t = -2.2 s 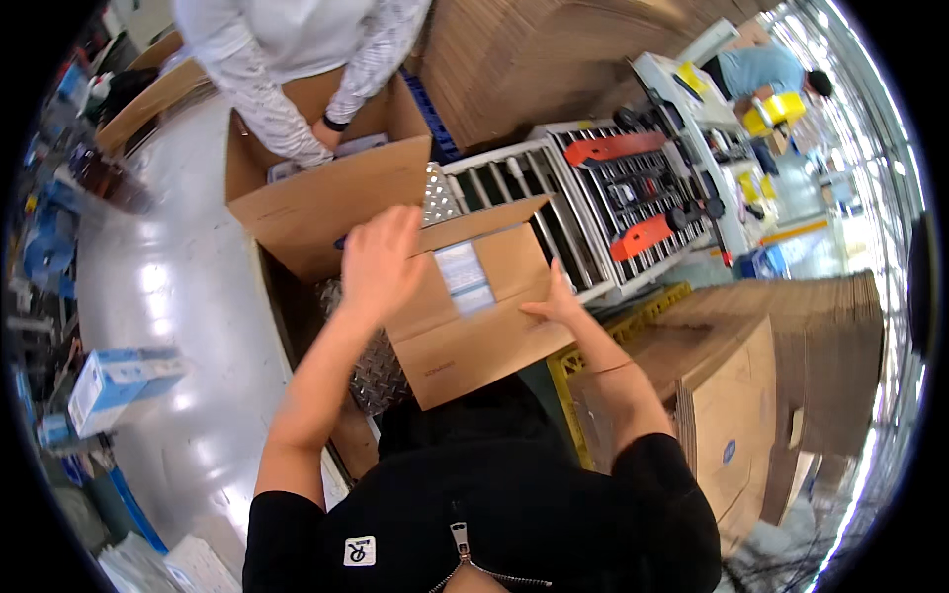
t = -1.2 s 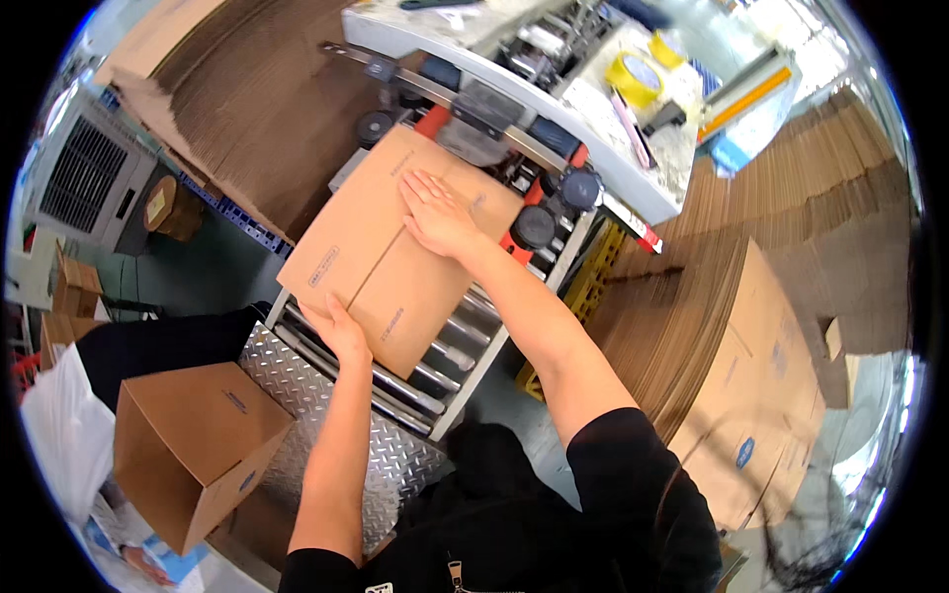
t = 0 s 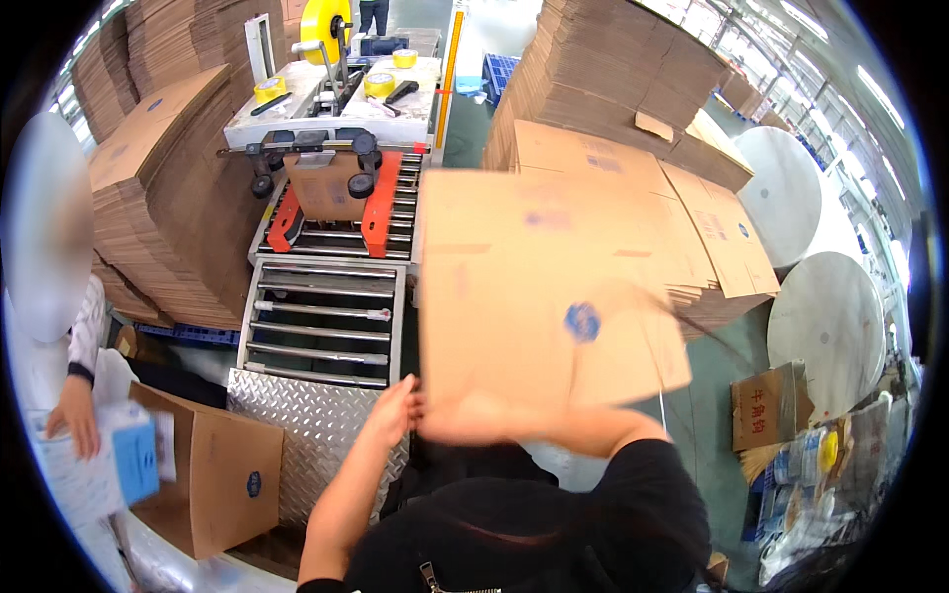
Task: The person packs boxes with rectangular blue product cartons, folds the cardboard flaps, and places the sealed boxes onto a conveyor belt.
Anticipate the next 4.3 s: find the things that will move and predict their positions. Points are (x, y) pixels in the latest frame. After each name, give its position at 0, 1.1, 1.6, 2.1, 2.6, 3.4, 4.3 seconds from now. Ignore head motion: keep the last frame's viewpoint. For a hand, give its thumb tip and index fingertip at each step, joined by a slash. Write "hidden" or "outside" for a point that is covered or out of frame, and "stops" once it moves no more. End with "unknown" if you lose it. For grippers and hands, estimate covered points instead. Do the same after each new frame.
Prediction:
empty brown cardboard box with blue logo: (541, 294) (263, 466) (279, 520) (313, 425) (290, 496) (306, 442) (402, 564)
left hand: (414, 389)/(422, 387) (279, 592)/outside outside/(340, 578) (321, 523)/(331, 509) (375, 415)/(340, 412) (355, 507)/(359, 513) (608, 520)/(603, 527)
right hand: (451, 422)/(439, 413) (329, 422)/(324, 396) (301, 513)/(276, 522) (336, 370)/(305, 347) (343, 330)/(333, 336) (339, 353)/(324, 353) (513, 548)/(500, 577)

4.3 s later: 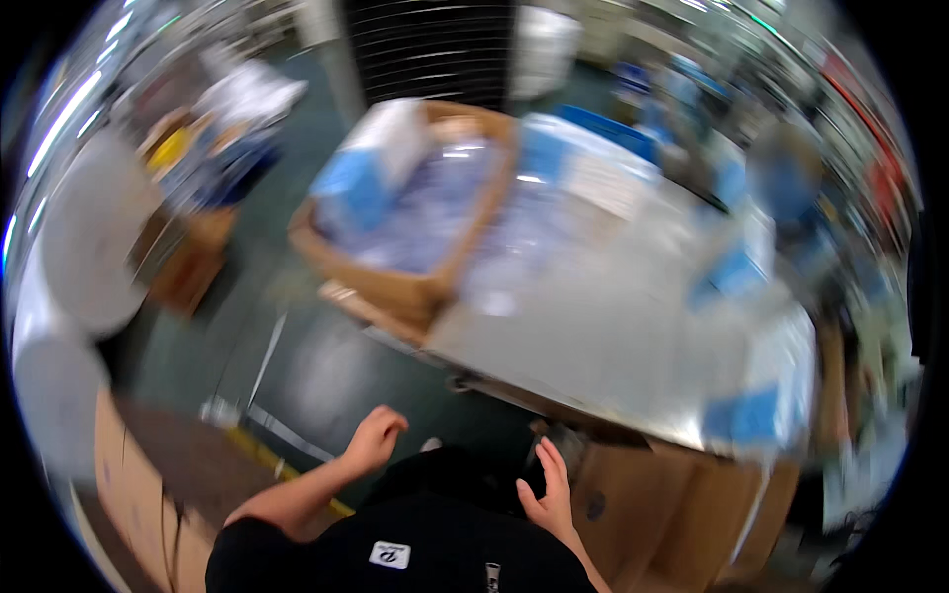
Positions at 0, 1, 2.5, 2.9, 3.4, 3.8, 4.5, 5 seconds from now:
left hand: (391, 432)/(399, 428) (180, 291)/(181, 295) (529, 20)/(532, 18) (565, 32)/(565, 34) (567, 26)/(566, 28) (629, 11)/(631, 11) (616, 24)/(615, 25) (571, 36)/(571, 39)
right hand: (517, 485)/(538, 451) (278, 175)/(280, 172) (565, 44)/(569, 48) (606, 66)/(609, 70) (608, 22)/(609, 24) (641, 45)/(642, 48) (623, 39)/(622, 40) (579, 29)/(578, 31)

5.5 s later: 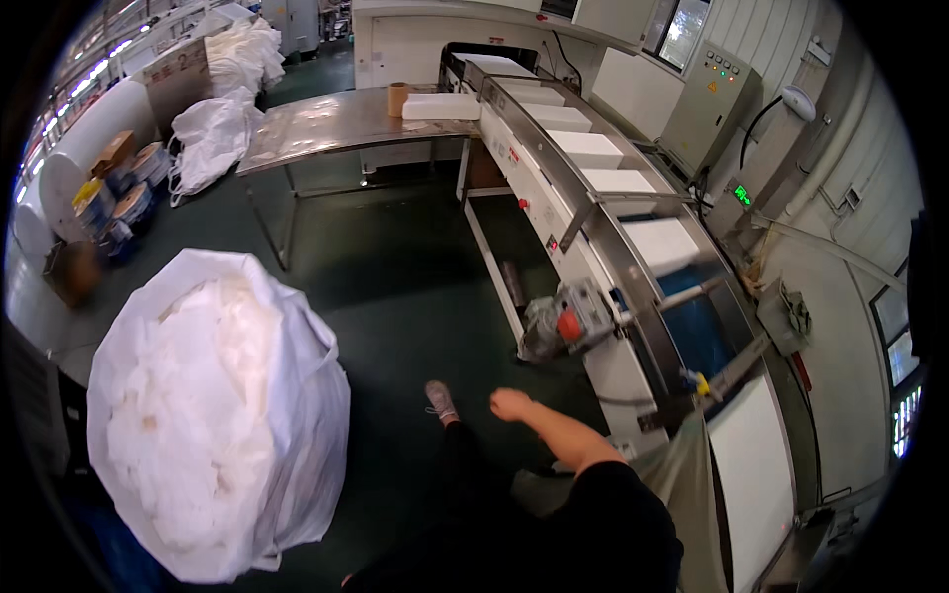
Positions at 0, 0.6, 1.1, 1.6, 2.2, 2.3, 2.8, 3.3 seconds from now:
left hand: (369, 570)/(371, 574) (369, 361)/(372, 369) (370, 332)/(373, 341) (374, 432)/(375, 439) (430, 503)/(433, 504) (433, 518)/(436, 520) (381, 566)/(386, 564) outside
right hand: (495, 407)/(499, 407) (529, 246)/(527, 239) (531, 249)/(530, 244) (537, 241)/(535, 237) (399, 371)/(397, 374) (374, 403)/(371, 401) (300, 494)/(296, 486) (232, 542)/(231, 536)

